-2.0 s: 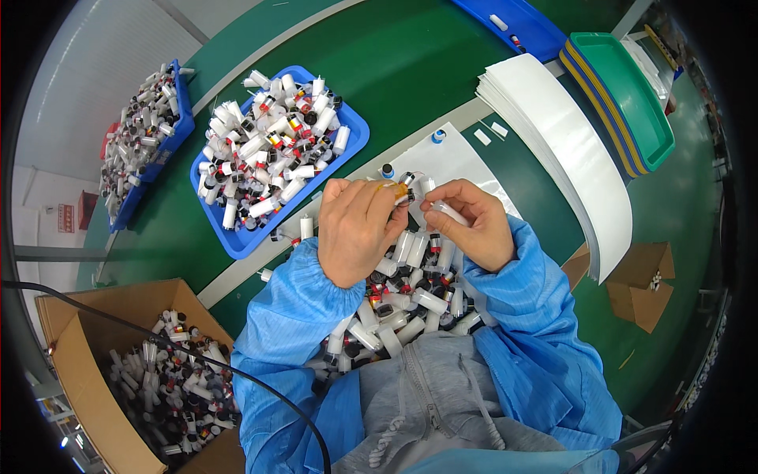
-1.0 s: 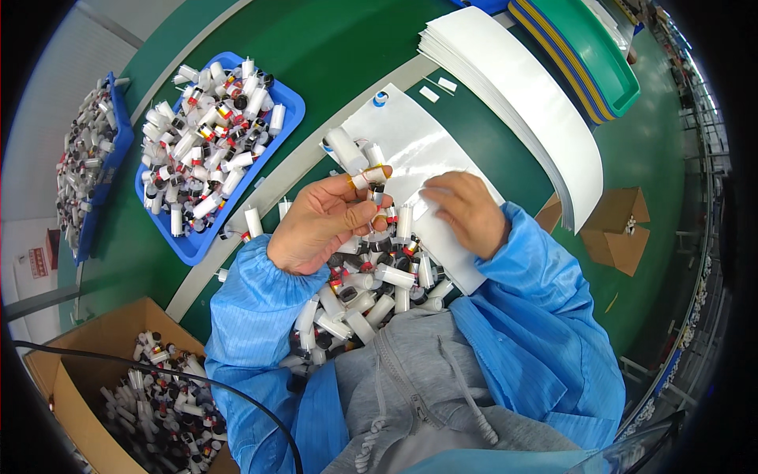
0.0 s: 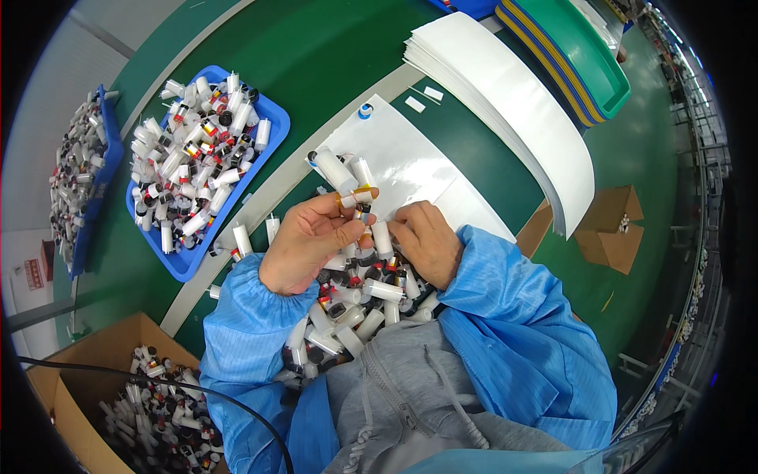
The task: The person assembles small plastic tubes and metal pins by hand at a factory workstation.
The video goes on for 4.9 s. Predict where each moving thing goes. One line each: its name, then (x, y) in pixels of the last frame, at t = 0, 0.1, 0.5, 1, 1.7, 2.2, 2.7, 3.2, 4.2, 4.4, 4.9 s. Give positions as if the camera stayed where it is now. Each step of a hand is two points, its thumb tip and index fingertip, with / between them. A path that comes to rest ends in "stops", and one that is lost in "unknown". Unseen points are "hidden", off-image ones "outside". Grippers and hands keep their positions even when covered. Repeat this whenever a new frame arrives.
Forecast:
white plastic tube with wired black and red parts: (336, 173) (337, 172) (349, 179) (375, 205) hidden hidden hidden hidden hidden hidden hidden
white plastic tube with wired black and red parts: (362, 172) (362, 172) (362, 172) (362, 172) (357, 168) (378, 200) (373, 209) (354, 205) (360, 181) (359, 181) (365, 184)
left hand: (361, 227)/(370, 197) (364, 226)/(371, 196) (372, 226)/(376, 205) (367, 232)/(376, 216) (184, 179)/(158, 159) (352, 209)/(345, 185) (338, 211)/(332, 192) (348, 213)/(357, 189) (359, 232)/(368, 199) (359, 236)/(367, 200) (361, 236)/(371, 205)
right hand: (403, 243)/(396, 228) (407, 238)/(404, 228) (392, 226)/(384, 201) (379, 219)/(390, 189) (358, 185)/(371, 159) (388, 207)/(366, 190) (385, 216)/(365, 197) (386, 220)/(370, 204) (469, 200)/(460, 189) (474, 192)/(466, 180) (469, 208)/(452, 195)

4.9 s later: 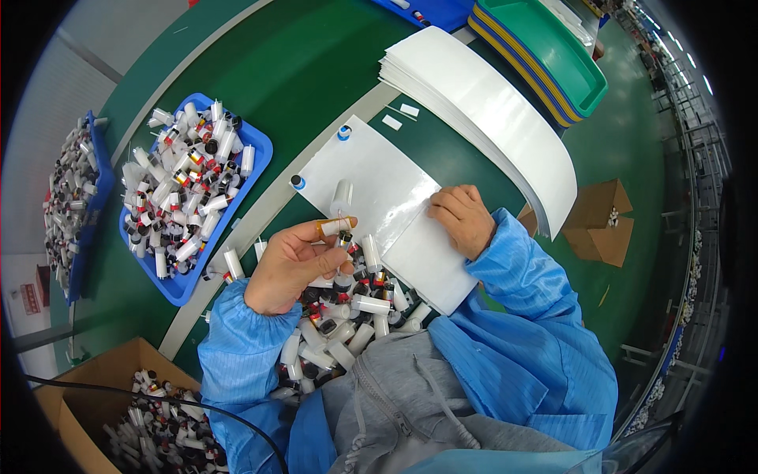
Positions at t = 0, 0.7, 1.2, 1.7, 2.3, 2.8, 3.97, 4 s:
white plastic tube with wired black and red parts: (342, 204) (344, 203) (313, 183) (302, 180) (368, 242) hidden hidden hidden
small white adhesive strip: hidden (449, 213) (371, 212) (328, 219) hidden hidden hidden hidden
small white adhesive strip: hidden hidden hidden hidden hidden (320, 181) (303, 165) (302, 167)
left hand: (343, 254)/(350, 223) (345, 253)/(353, 223) (338, 234)/(332, 197) (333, 230)/(325, 198) (323, 248)/(324, 229) (246, 230)/(232, 224) (346, 234)/(331, 211) (345, 232)/(328, 208)
right hand: (449, 218)/(431, 207) (460, 213)/(466, 207) (382, 207)/(380, 219) (342, 214)/(335, 215) (342, 233)/(346, 218) (351, 209)/(352, 179) (352, 217)/(325, 193) (351, 219)/(324, 195)

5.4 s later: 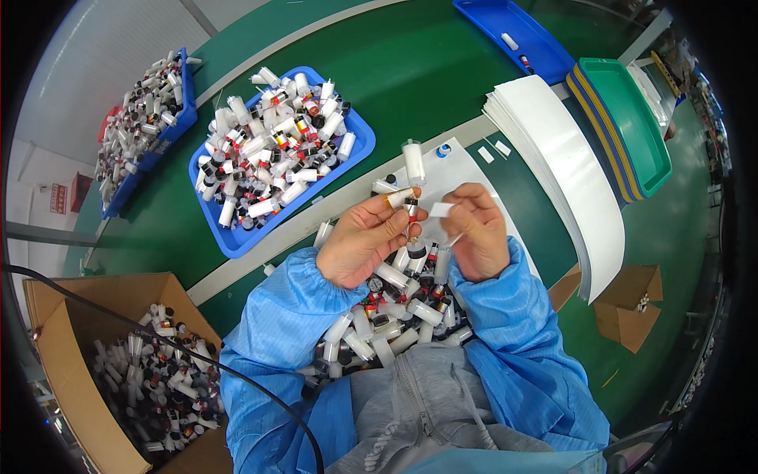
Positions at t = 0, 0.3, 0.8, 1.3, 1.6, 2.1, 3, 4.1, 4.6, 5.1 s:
white plastic tube with wired black and red parts: (413, 168) (429, 174) (458, 239) hidden hidden hidden hidden hidden hidden hidden
white plastic tube with wired black and red parts: hidden hidden hidden hidden hidden hidden hidden (442, 218) (439, 208) (411, 172)
small white adhesive strip: (442, 210) (423, 219) hidden hidden hidden hidden hidden hidden hidden hidden
small white adhesive strip: (455, 239) (445, 236) (429, 231) (414, 226) (414, 220) (418, 218) (365, 211) (474, 191) (469, 154) (417, 216)
left hand: (404, 213)/(417, 194) (416, 230)/(420, 197) (409, 239)/(421, 219) (388, 215)/(379, 173) (406, 219)/(401, 208) (400, 222)/(403, 202) (359, 204)/(373, 189) (411, 225)/(415, 205) (414, 246)/(432, 236) (411, 228)/(418, 200)
right hand: (457, 211)/(463, 186) (429, 219)/(440, 204) (419, 239)/(432, 215) (421, 233)/(433, 203) (416, 224)/(422, 193) (418, 225)/(422, 197) (396, 260)/(376, 211) (454, 221)/(466, 171) (455, 210)/(472, 160) (428, 219)/(420, 220)

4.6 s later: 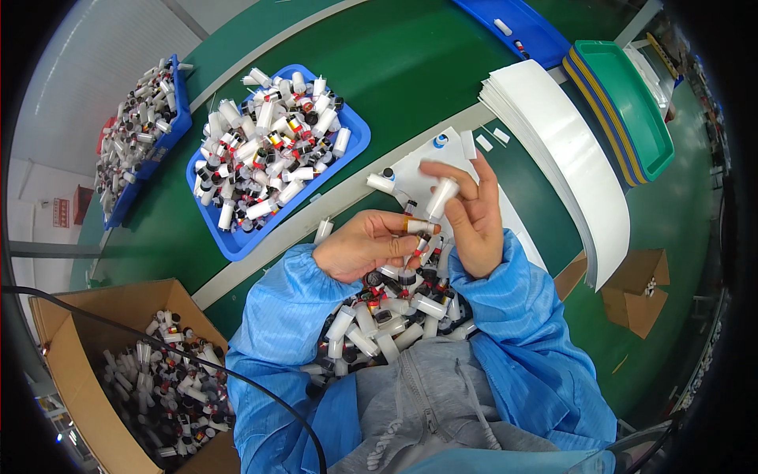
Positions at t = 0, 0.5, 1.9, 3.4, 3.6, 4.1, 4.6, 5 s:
white plastic tube with wired black and red parts: (439, 201) (409, 165) hidden hidden hidden hidden hidden hidden
white plastic tube with wired black and red parts: (381, 184) (381, 184) (381, 184) (426, 216) (420, 215) (426, 226) (429, 216) (425, 218)
small white adhesive strip: (468, 145) (418, 210) hidden hidden hidden hidden hidden hidden
left hand: (415, 241)/(434, 230) (412, 223)/(418, 193) (314, 164)/(311, 130) (393, 214)/(387, 199) (400, 216)/(388, 199) (395, 224)/(389, 204) (402, 224)/(400, 213) (401, 228)/(395, 207)
right hand: (455, 202)/(471, 150) (428, 213)/(421, 214) (423, 222)/(405, 207) (435, 226)/(423, 197) (433, 227)/(419, 206) (433, 240)/(417, 221) (431, 212)/(428, 201) (426, 225)/(425, 214)

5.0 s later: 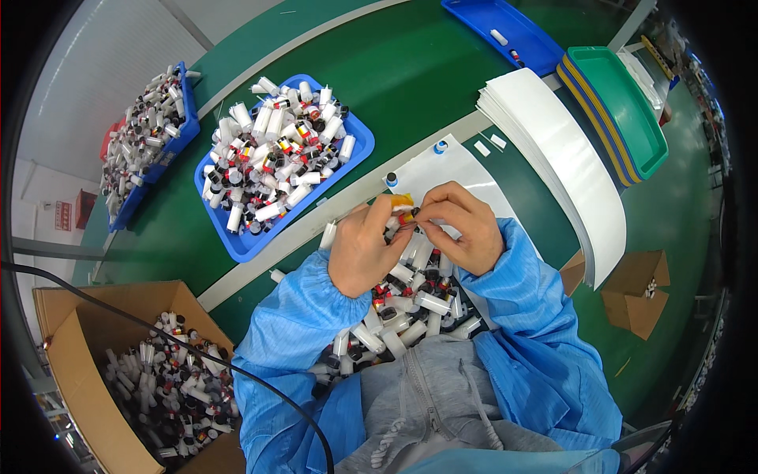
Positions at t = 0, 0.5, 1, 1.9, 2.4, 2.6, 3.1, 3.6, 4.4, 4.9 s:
white plastic tube with wired black and red parts: (426, 218) (436, 207) (380, 177) (399, 185) (401, 186) (397, 183) (396, 180) (400, 246) hidden hidden
small white adhesive strip: hidden hidden hidden hidden (511, 252) (528, 235) (414, 215) hidden hidden hidden
left hand: (404, 229)/(398, 208) (414, 225)/(424, 211) (382, 195)/(398, 179) (404, 221)/(420, 207) (405, 220)/(419, 205) (406, 223)/(416, 203) (417, 227)/(420, 198) (417, 251)/(426, 236) (429, 249)/(413, 211) (415, 224)/(385, 178)
right hand: (427, 225)/(426, 214) (438, 225)/(429, 216) (484, 241)/(478, 228) (489, 262)/(476, 247) (514, 258)/(520, 248) (528, 237)/(529, 234) (428, 215)/(422, 215) (426, 236)/(432, 211) (434, 220)/(446, 205) (446, 210)/(445, 193)

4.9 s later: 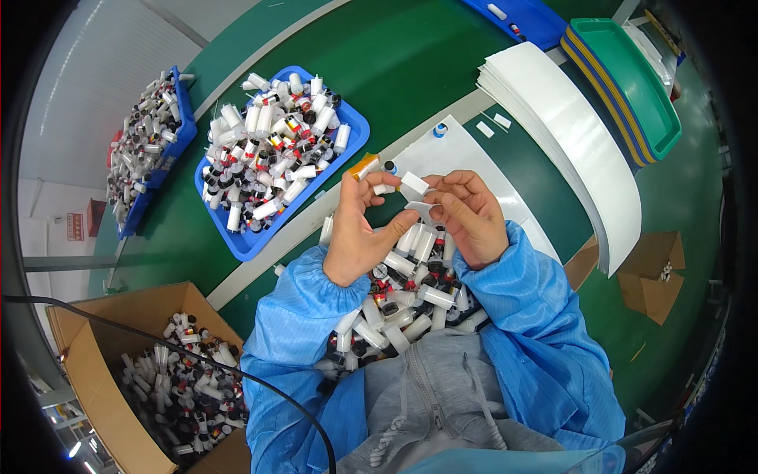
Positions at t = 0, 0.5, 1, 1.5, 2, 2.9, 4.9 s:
white plastic tube with wired black and red parts: hidden hidden (362, 206) (333, 221) (448, 224) (514, 161) (512, 167)
bunch of white adhesive strips: (416, 196) (421, 170) (405, 165) (422, 158) (432, 149) (452, 131) (453, 142)
left hand: (414, 214)/(381, 166) (338, 235)/(318, 204) (359, 221)/(352, 179) (329, 242)/(321, 206) (429, 227)/(429, 192) (428, 215)/(421, 201) (426, 213)/(415, 198)
right hand: (447, 197)/(446, 179) (441, 208)/(449, 160) (411, 248)/(413, 185) (427, 228)/(433, 168) (412, 242)/(413, 192) (513, 173)/(482, 151) (505, 176)/(476, 157)

